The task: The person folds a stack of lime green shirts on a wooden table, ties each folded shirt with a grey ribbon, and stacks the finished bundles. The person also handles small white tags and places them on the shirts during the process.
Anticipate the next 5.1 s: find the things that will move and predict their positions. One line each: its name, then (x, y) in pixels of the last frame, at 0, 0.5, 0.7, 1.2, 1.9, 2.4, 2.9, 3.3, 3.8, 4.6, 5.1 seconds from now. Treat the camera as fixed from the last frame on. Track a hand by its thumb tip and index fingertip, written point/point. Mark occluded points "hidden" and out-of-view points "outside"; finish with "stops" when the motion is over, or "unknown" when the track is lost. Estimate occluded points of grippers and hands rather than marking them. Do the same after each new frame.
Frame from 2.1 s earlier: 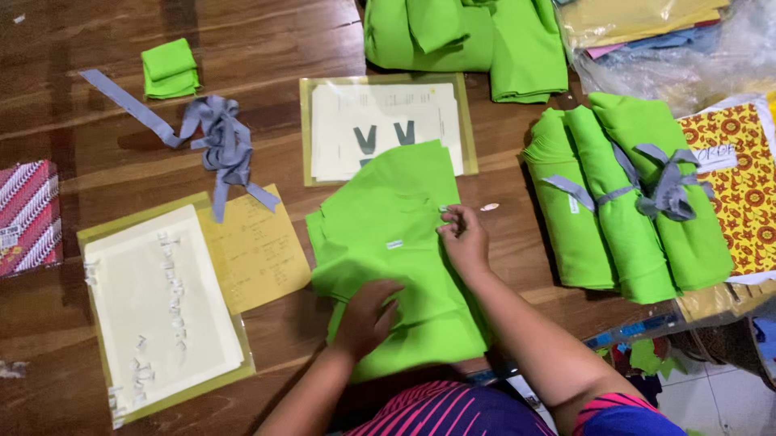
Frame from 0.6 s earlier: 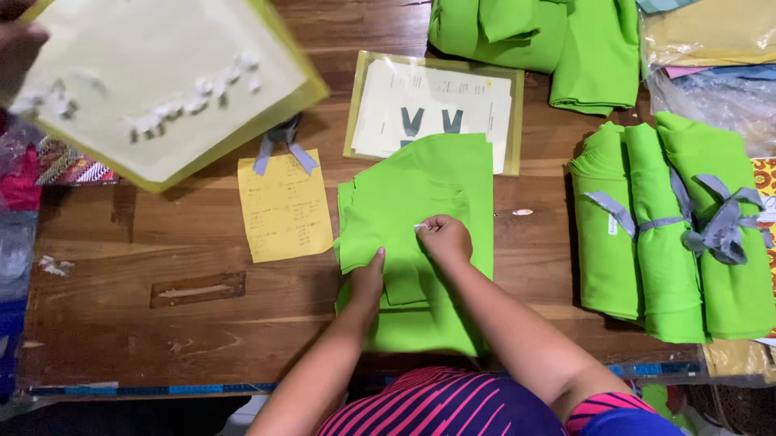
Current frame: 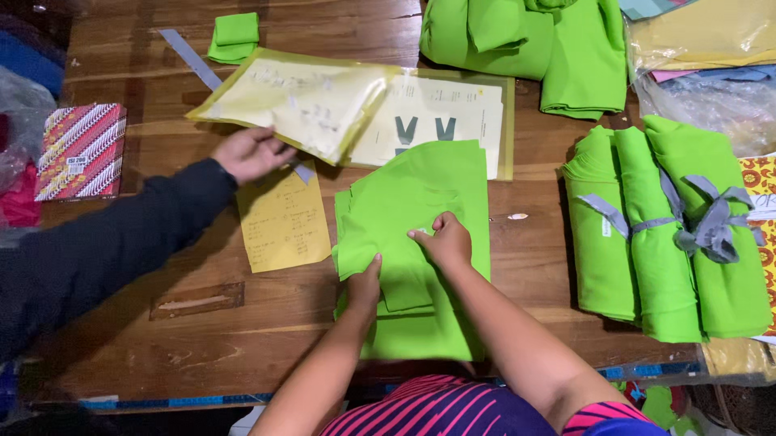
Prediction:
small white tag: hidden hidden hidden hidden hidden hidden hidden (275, 133) (392, 163) (427, 240) (424, 236)
left hand: (384, 256)/(379, 275) (384, 248)/(378, 272) (383, 244)/(378, 270) (374, 256)/(387, 290) (382, 240)/(372, 262) (401, 252)/(390, 267) (399, 266)/(381, 250) (385, 253)/(378, 245) (346, 259)/(342, 249) (419, 283)/(425, 260) (401, 260)/(414, 234)
right hand: (415, 241)/(436, 237) (457, 231)/(465, 222) (460, 229)/(466, 222) (447, 236)/(445, 228) (410, 306)/(406, 303) (399, 224)/(398, 219) (291, 137)/(282, 124) (283, 138)/(277, 143) (401, 166)/(398, 167) (435, 254)/(427, 246) (435, 244)/(443, 234)

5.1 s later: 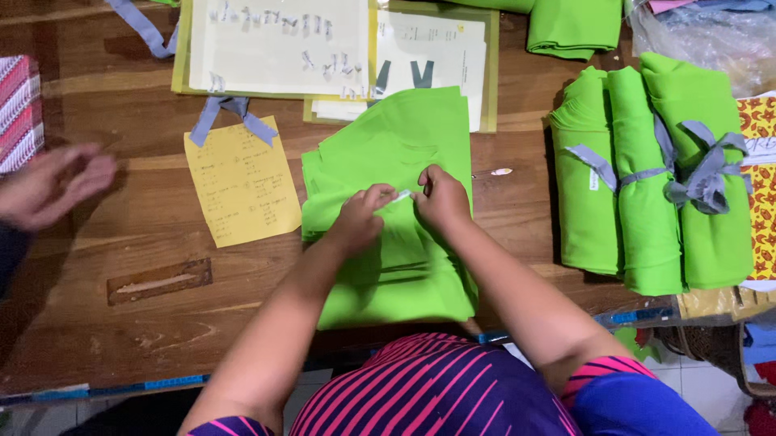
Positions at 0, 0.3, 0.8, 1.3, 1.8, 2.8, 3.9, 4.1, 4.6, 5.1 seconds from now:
lime green shirt stack with white tag: (390, 218) (391, 215) (393, 216) (393, 216) (392, 215) (393, 213) (388, 305) (381, 312) (374, 288) (356, 270)
loosely folded lime green fabric stack: hidden hidden hidden hidden hidden hidden (413, 206) (416, 220) (517, 186) (505, 218)
left hand: (379, 222)/(392, 193) (356, 276)/(358, 260) (359, 281)/(361, 285) (367, 282)/(362, 291) (368, 258)/(377, 257) (401, 251)/(399, 247) (384, 369)/(387, 354) (379, 367)/(381, 350) (363, 366)/(368, 362) (359, 366)/(366, 359)
right hand: (415, 203)/(423, 192) (397, 267)/(393, 263) (400, 273)/(390, 255) (408, 233)/(404, 227) (397, 255)/(393, 249) (425, 268)/(410, 245) (485, 234)/(449, 220) (456, 285)/(444, 256) (577, 246)/(567, 196) (484, 313)/(457, 263)

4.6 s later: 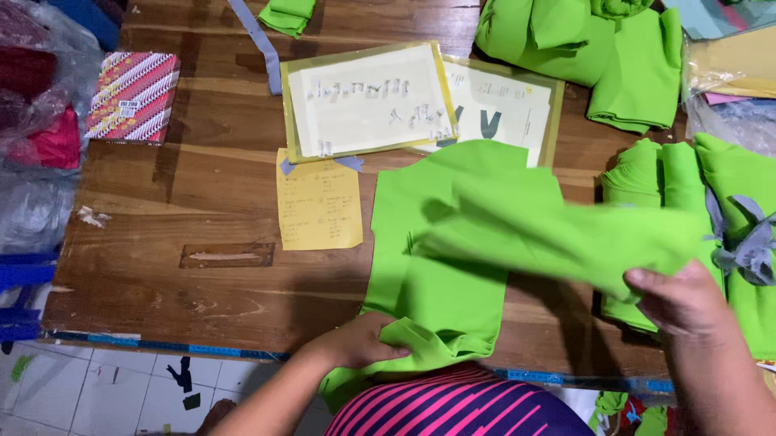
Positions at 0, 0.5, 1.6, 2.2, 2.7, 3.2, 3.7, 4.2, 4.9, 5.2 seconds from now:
lime green shirt stack with white tag: (430, 291) (417, 270) (451, 256) (458, 232) (452, 237) (452, 245) (450, 243) (452, 238) (470, 179) (463, 225)
loosely folded lime green fabric stack: (564, 236) (544, 268) (553, 227) (573, 239) stops
small white tag: hidden hidden hidden hidden (474, 200) (469, 209) (469, 209) (469, 209) (475, 193) (468, 216)
left hand: (410, 359)/(413, 358) (406, 358)/(412, 354) (431, 364)/(427, 351) (495, 219)/(525, 166) (399, 278)/(393, 247) (426, 239)/(412, 226) (427, 245)/(412, 235) (452, 199)/(425, 169) (442, 193)/(432, 170) (423, 280)/(430, 253)
right hand: (629, 284)/(622, 240) (519, 348)/(501, 292) (581, 201)/(592, 183) (491, 255)/(492, 252) (493, 288)/(498, 272) (488, 209)/(501, 181) (482, 167)/(483, 173) (469, 170)/(477, 162) (533, 180)/(537, 157) (517, 286)/(516, 256)

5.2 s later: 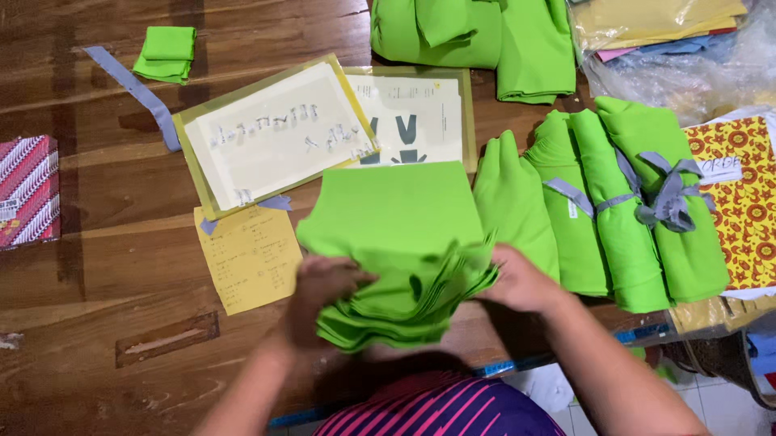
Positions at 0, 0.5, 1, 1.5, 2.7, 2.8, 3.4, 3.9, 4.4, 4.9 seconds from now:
lime green shirt stack with white tag: (394, 252) (396, 257) (401, 246) (398, 250) (400, 281) (401, 272) (397, 272) (359, 318) (280, 363) (289, 348)
yellow plastic folder with white tags: (275, 136) (275, 136) (275, 136) (275, 136) (275, 136) (275, 136) (275, 136) (275, 136) (271, 138) (280, 107)
tangled bunch of grey ribbons: (270, 203) (270, 203) (270, 203) (270, 203) (270, 203) (270, 203) (270, 203) (270, 203) (270, 203) (220, 184)
small white tag: (400, 237) (404, 263) (408, 254) (408, 254) hidden hidden hidden (371, 333) (295, 369) (302, 359)
left hand: (368, 319)/(370, 288) (361, 247)/(351, 247) (372, 234)/(369, 239) (363, 224)/(355, 222) (396, 295)/(382, 275) (402, 271)/(384, 272) (384, 287)/(395, 272) (343, 300)/(349, 294) (265, 377)/(284, 355) (272, 357)/(292, 347)
right hand: (460, 301)/(451, 271) (443, 258)/(454, 220) (426, 222)/(432, 194) (403, 231)/(405, 218) (419, 278)/(421, 266) (407, 271)/(403, 246) (399, 256)/(400, 249) (354, 315)/(339, 314) (303, 217)/(296, 212) (270, 220)/(276, 200)

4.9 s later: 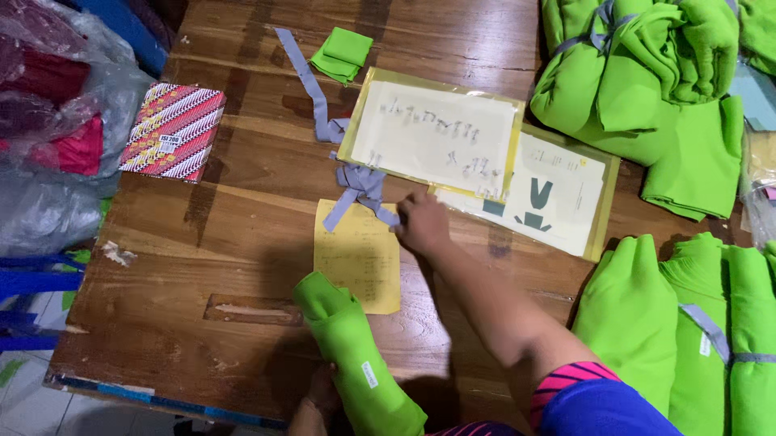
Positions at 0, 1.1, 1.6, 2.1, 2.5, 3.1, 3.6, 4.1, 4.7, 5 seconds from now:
lime green shirt stack with white tag: (355, 357) (447, 351) (511, 382) (511, 376) (471, 352) (468, 361) (479, 350) (482, 351) (480, 347) (478, 343)
grey ribbon: (382, 213) (549, 340) (491, 291) (491, 291) (479, 383) (491, 322) (491, 328) (512, 355) (501, 345) (505, 332)
tangled bunch of grey ribbons: (360, 185) (403, 221) stops
small white tag: (369, 374) (482, 373) hidden hidden hidden hidden hidden hidden hidden hidden
left hand: (338, 359)/(356, 357) (449, 344)/(456, 347) (513, 380)/(514, 366) (504, 353)/(504, 365) (452, 324)/(457, 339) (475, 327)/(460, 330) (500, 336)/(489, 342) (478, 319)/(476, 331) (502, 308)/(483, 328) (511, 315)/(483, 335)
right hand: (392, 234)/(402, 217) (612, 412)/(588, 357) (512, 372)/(478, 324) (522, 384)/(508, 321) (546, 412)/(544, 414) (531, 341)/(523, 345) (494, 367)/(489, 363) outside/(599, 405) (505, 351)/(506, 347) (499, 341)/(501, 337)

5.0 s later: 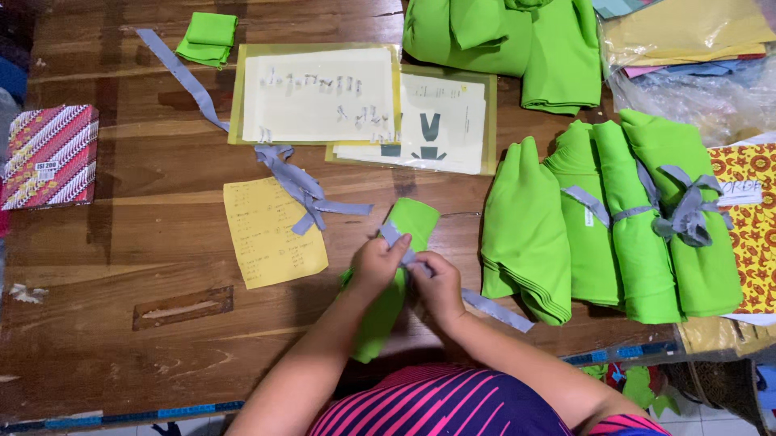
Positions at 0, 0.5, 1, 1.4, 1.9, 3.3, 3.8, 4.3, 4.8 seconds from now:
lime green shirt stack with white tag: (390, 279) (388, 276) (384, 269) (392, 273) (384, 284) (406, 309) (405, 314) (395, 304) (393, 307)
grey ribbon: (412, 262) (407, 280) (395, 263) (395, 273) (387, 285) (397, 257) (396, 253) (381, 244) (380, 244)
small white tag: hidden hidden hidden (397, 292) (388, 299) (413, 342) (414, 349) hidden hidden
left hand: (410, 243)/(393, 270) (404, 291)/(401, 281) (363, 245)/(367, 248) (352, 231)/(360, 250) (321, 236)/(337, 250) (407, 288)/(411, 303) (404, 289)/(404, 306) (385, 274)/(391, 283) (392, 279)/(383, 269)
right hand: (411, 272)/(412, 268) (411, 278)/(411, 286) (421, 274)/(420, 276) (436, 302)/(433, 309) (450, 277)/(455, 302) (408, 288)/(400, 283) (417, 312)/(408, 310) (394, 301)/(390, 294) (394, 301)/(391, 297)

